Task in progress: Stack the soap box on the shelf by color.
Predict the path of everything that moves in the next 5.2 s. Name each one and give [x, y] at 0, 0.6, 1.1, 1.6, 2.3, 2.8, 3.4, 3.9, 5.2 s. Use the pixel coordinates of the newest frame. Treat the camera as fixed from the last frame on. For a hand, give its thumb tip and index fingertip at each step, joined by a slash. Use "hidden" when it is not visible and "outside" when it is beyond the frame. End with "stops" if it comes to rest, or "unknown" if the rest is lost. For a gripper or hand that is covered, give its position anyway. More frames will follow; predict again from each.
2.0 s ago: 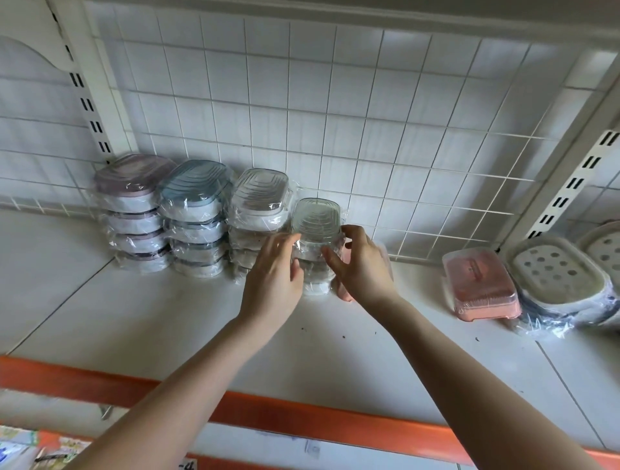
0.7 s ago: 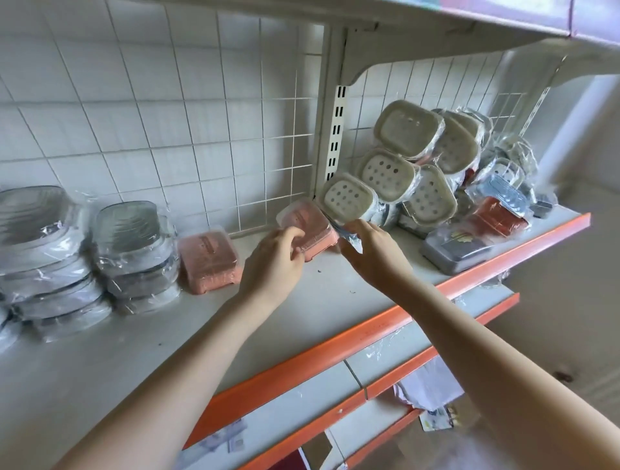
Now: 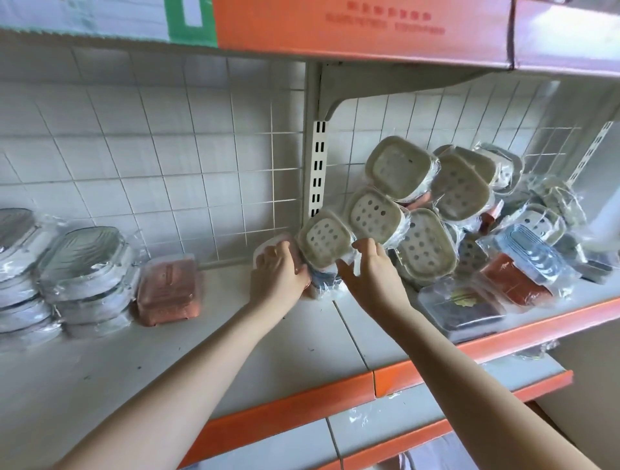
pink soap box with clear lid: [273, 250] [281, 257] [265, 283] [241, 332] [240, 327] [178, 354] [134, 367] [115, 378] [157, 270]
white soap box with gray lid: [325, 240] [326, 238] [319, 274] [313, 318] [302, 323] [260, 331] [211, 337] [193, 353] [193, 353]
left hand: [305, 265]/[286, 250] [299, 263]/[267, 264] [281, 287]/[245, 285] [259, 364]/[224, 327] [262, 329]/[218, 302] [205, 362]/[159, 331] [141, 366]/[121, 334] [100, 431]/[86, 359] [138, 312]/[132, 283]
right hand: [339, 260]/[356, 245] [333, 265]/[350, 236] [341, 304]/[337, 260] [332, 356]/[317, 315] [288, 344]/[309, 300] [247, 348]/[271, 305] [209, 341]/[227, 321] [97, 435]/[161, 339] [171, 281]/[184, 258]

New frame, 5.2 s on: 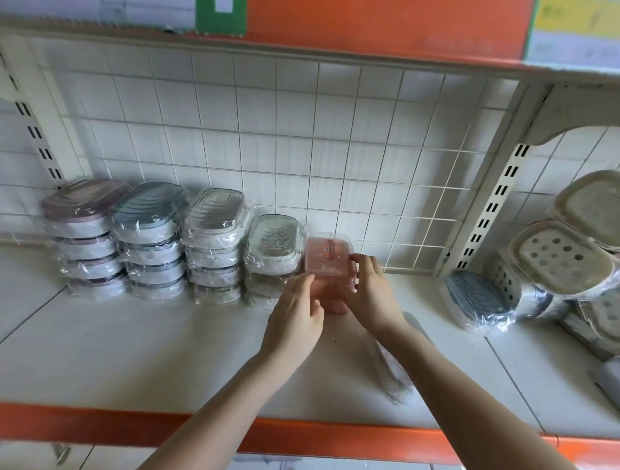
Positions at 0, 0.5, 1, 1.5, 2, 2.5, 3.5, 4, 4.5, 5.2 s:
white soap box with gray lid: [397, 359] [397, 359] [411, 344] [419, 341] [388, 322] [288, 245] [211, 188] [212, 191] [218, 190] [218, 190]
left hand: [314, 299]/[310, 271] [320, 313]/[321, 287] [376, 356]/[366, 339] [404, 375]/[382, 331] [393, 369]/[349, 300] [291, 286]/[261, 235] [195, 187]/[190, 172] [196, 191]/[188, 173] [209, 208]/[223, 198] [460, 290]/[460, 283]
right hand: [339, 277]/[349, 258] [368, 276]/[375, 262] [401, 346]/[427, 329] [411, 356]/[432, 324] [392, 359]/[417, 310] [297, 287]/[319, 235] [215, 204]/[235, 176] [221, 204]/[237, 180] [262, 212]/[267, 197] [494, 293]/[494, 278]

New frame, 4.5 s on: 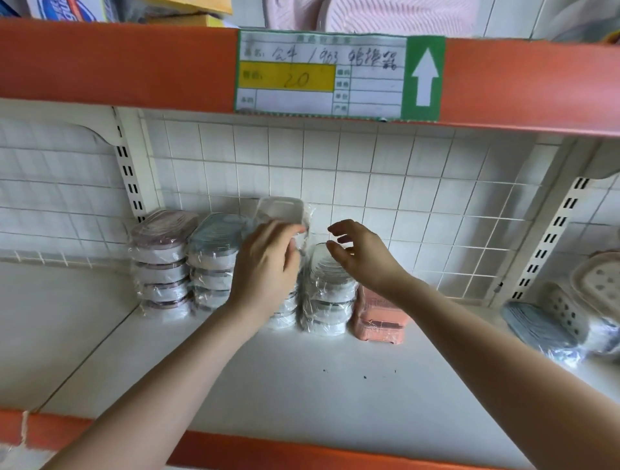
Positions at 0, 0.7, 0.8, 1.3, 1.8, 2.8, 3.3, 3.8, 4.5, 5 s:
white soap box with gray lid: [601, 286] [601, 286] [601, 286] [601, 286] [613, 282] [582, 278] [523, 343] [475, 386] [470, 373] [448, 375]
left hand: [289, 239]/[298, 230] [529, 322]/[528, 314] [567, 332]/[565, 322] outside outside outside/[600, 274] [563, 353]/[544, 339] [510, 400]/[491, 387] [545, 402]/[481, 362] [513, 409]/[466, 372]
right hand: [328, 241]/[329, 227] [566, 327]/[564, 310] [607, 341]/[607, 324] outside outside outside outside outside [569, 409]/[580, 379] [574, 419]/[562, 369]

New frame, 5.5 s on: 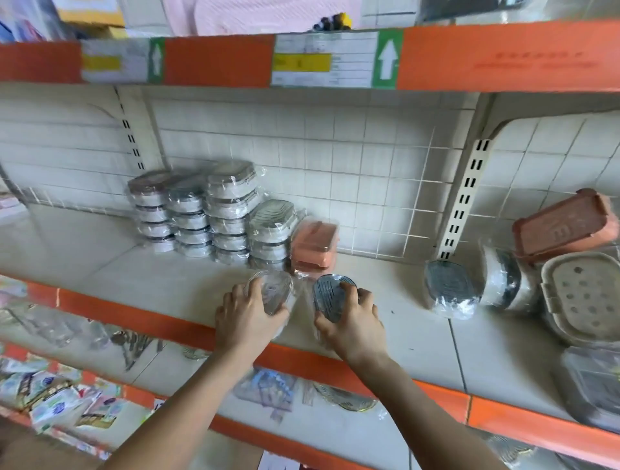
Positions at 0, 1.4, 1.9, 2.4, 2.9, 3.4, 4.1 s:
white soap box with gray lid: [273, 294] [202, 276] [188, 274] [185, 278] [161, 223] [206, 156] [226, 161]
white soap box with blue lid: [332, 298] [253, 278] [250, 287] stops
left hand: [285, 304]/[259, 278] [211, 287]/[197, 278] [188, 292]/[191, 260] [166, 307]/[189, 267] [140, 253]/[151, 203] [192, 186]/[191, 142] [212, 177]/[214, 147]
right hand: [315, 313]/[342, 285] [238, 299]/[264, 287] [185, 278]/[204, 273] [156, 300]/[201, 267] [148, 252]/[180, 215] [199, 172]/[223, 153] [222, 166]/[243, 151]

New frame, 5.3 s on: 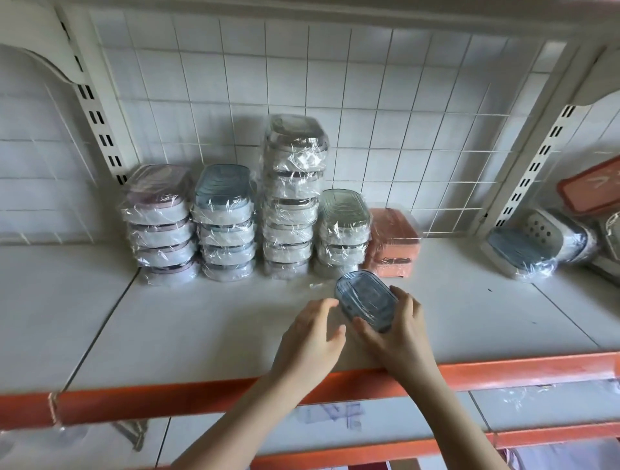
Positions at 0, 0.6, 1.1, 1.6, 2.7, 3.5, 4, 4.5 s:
white soap box with blue lid: [367, 301] [347, 303] [246, 268] [198, 175] [207, 159] [217, 168] hidden hidden
left hand: [342, 319]/[338, 293] [359, 353]/[322, 291] [255, 315]/[212, 259] [196, 214]/[168, 162] [202, 187]/[193, 152] [394, 276]/[391, 259] [560, 307]/[550, 286] outside/[616, 296]
right hand: [354, 320]/[384, 289] [343, 332]/[367, 285] [258, 316]/[283, 259] [196, 207]/[229, 169] [224, 202]/[232, 181] [426, 280]/[434, 265] outside outside

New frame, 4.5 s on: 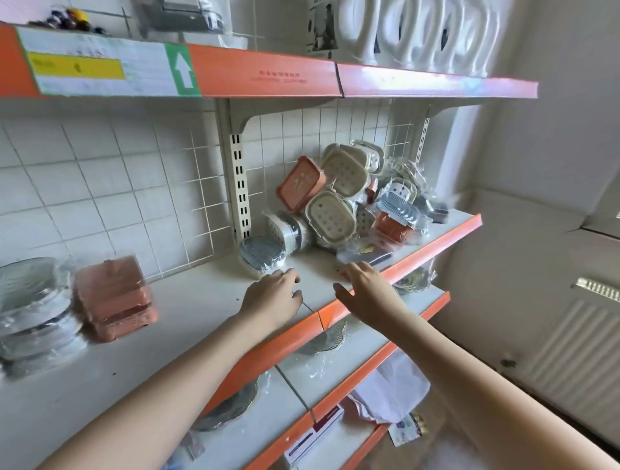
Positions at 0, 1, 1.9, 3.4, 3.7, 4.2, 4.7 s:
white soap box with blue lid: [300, 233] [295, 234] [279, 233] [218, 285] [207, 312] [218, 309] [205, 316]
white soap box with green lid: [330, 217] [326, 217] [312, 225] [279, 291] [274, 294] stops
left hand: [297, 285]/[297, 273] [290, 223]/[276, 219] [282, 223]/[281, 218] [197, 283]/[201, 277] [191, 307]/[186, 304] [237, 299]/[202, 306] [222, 319]/[189, 317]
right hand: [335, 286]/[344, 274] [328, 216]/[347, 203] [312, 226]/[322, 211] [282, 303]/[266, 271] [275, 303]/[263, 273] [282, 300]/[264, 269] [269, 300]/[265, 270]

